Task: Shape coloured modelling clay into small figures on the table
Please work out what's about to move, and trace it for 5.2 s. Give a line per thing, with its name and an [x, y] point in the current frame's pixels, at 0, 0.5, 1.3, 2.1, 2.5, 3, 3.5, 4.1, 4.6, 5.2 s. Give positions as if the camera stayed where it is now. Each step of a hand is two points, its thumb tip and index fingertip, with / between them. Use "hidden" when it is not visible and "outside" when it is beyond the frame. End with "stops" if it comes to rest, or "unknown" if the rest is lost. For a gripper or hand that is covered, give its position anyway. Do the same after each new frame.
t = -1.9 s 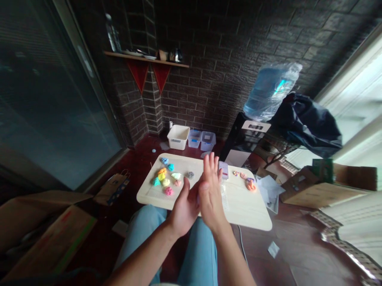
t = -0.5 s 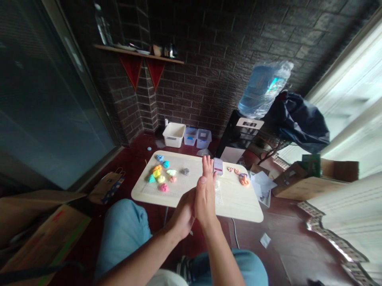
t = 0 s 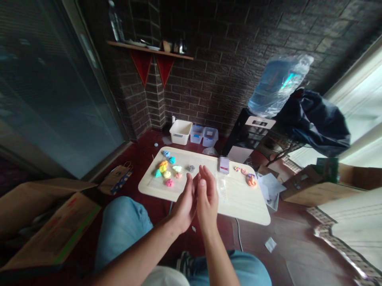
purple clay lump: [198, 193] [194, 190] [197, 193] [202, 199] [208, 198] [209, 194] [207, 194] [208, 197] [203, 190] [213, 193]
right hand: [203, 180]/[204, 167] [214, 180]/[210, 163] [217, 191]/[215, 167] [228, 186]/[220, 165] [233, 182]/[228, 163] [235, 175]/[231, 162] [233, 176]/[224, 160] [232, 181]/[227, 162] [224, 179]/[221, 160] [233, 170]/[224, 157]

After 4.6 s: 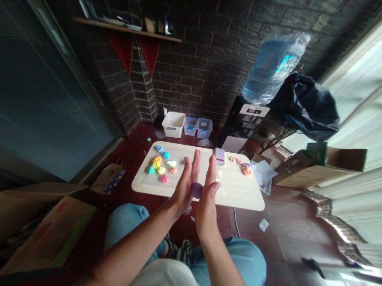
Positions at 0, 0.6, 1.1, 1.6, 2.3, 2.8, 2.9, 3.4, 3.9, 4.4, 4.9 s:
purple clay lump: [197, 191] [208, 192] [208, 200] [187, 184] [186, 190] [196, 206] [208, 206] [195, 205] [199, 202] [197, 203] [194, 199]
left hand: [188, 162]/[205, 153] [199, 169]/[210, 158] [204, 185]/[217, 178] [182, 167]/[194, 172] [190, 174]/[199, 170] [189, 174]/[207, 162] [194, 181]/[213, 168] [188, 174]/[209, 162] [183, 170]/[205, 159] [185, 171]/[207, 158] [187, 168]/[208, 158]
right hand: [219, 177]/[215, 155] [229, 166]/[219, 152] [237, 171]/[232, 159] [203, 197]/[202, 189] [199, 196]/[201, 183] [213, 190]/[213, 166] [226, 186]/[222, 162] [221, 188]/[221, 162] unknown

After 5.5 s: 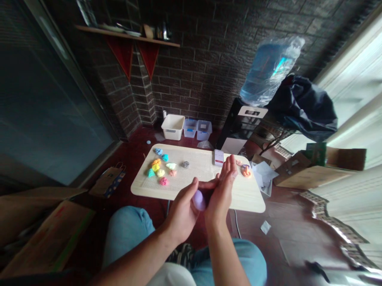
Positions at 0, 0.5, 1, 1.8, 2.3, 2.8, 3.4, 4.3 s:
purple clay lump: [199, 200] [188, 181] [195, 184] [192, 188] [202, 202] [194, 202] [206, 200] [200, 197]
left hand: [198, 178]/[210, 182] [181, 167]/[194, 171] [192, 177]/[198, 170] [197, 180]/[205, 173] [193, 176]/[210, 166] [187, 169]/[208, 157] [204, 182]/[220, 173] [194, 161]/[211, 158]
right hand: [236, 172]/[233, 156] [199, 190]/[202, 179] [193, 193]/[201, 180] [224, 181]/[218, 165] [215, 184]/[220, 162] [218, 180]/[215, 159] [235, 175]/[234, 159] [216, 185]/[217, 172]

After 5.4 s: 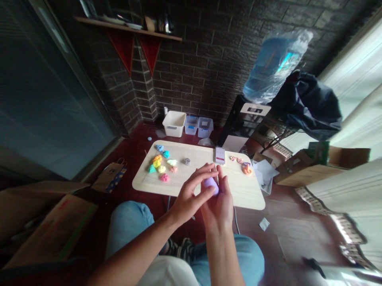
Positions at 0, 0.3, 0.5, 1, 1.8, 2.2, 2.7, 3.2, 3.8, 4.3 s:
purple clay lump: [211, 187] [197, 178] [195, 178] [197, 184] [197, 181] [197, 189] [199, 194] [199, 199] [196, 207] [196, 210]
left hand: [215, 184]/[219, 173] [198, 174]/[198, 160] [198, 180]/[195, 162] [197, 192]/[205, 181] [201, 191]/[201, 180] [195, 189]/[200, 184] [194, 193]/[199, 190] [194, 198]/[200, 195] [193, 218]/[193, 203] [198, 204]/[195, 209]
right hand: [226, 173]/[217, 165] [221, 180]/[213, 171] [200, 190]/[202, 181] [202, 193]/[201, 189] [204, 194]/[202, 190] [195, 195]/[199, 186] [199, 197]/[201, 189] [198, 202]/[199, 195] [198, 213]/[193, 205] [204, 218]/[193, 208]

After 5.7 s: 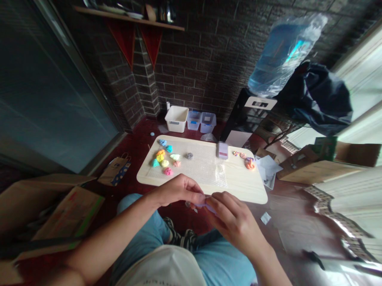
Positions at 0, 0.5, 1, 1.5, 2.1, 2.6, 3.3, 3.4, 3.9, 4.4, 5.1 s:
purple clay lump: [207, 206] [213, 197] [211, 199] [211, 198] [209, 200] [225, 201] [217, 202] [216, 207] [234, 187] [219, 186] [222, 188]
small purple clay piece: hidden hidden hidden hidden hidden [212, 196] [207, 196] [204, 196] [200, 180] [194, 177] [184, 172]
left hand: [206, 201]/[205, 201] [207, 210]/[211, 183] [208, 207]/[207, 195] [205, 178]/[206, 201] [208, 190]/[202, 198] [210, 177]/[213, 199] [210, 186]/[204, 198] [212, 186]/[204, 202] [201, 177]/[201, 179] unknown
right hand: [210, 209]/[203, 203] [211, 199]/[211, 199] [210, 203]/[207, 199] [212, 200]/[208, 196] [210, 202]/[205, 199] [221, 199]/[221, 195] [213, 201]/[210, 197] [213, 202]/[209, 201] [237, 181]/[233, 181] [221, 180]/[219, 181] [221, 180]/[221, 172]

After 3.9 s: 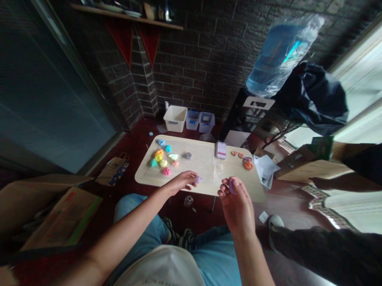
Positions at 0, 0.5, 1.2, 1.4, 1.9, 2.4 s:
purple clay lump: [232, 187] [217, 185] [220, 187] [219, 187] [203, 185] [203, 183]
small purple clay piece: [198, 180] [192, 176] [182, 172] stops
right hand: [234, 181]/[231, 180] [219, 179]/[217, 180] [219, 180]/[219, 171] [222, 181]/[224, 168] [213, 188]/[212, 170] [205, 187]/[204, 174]

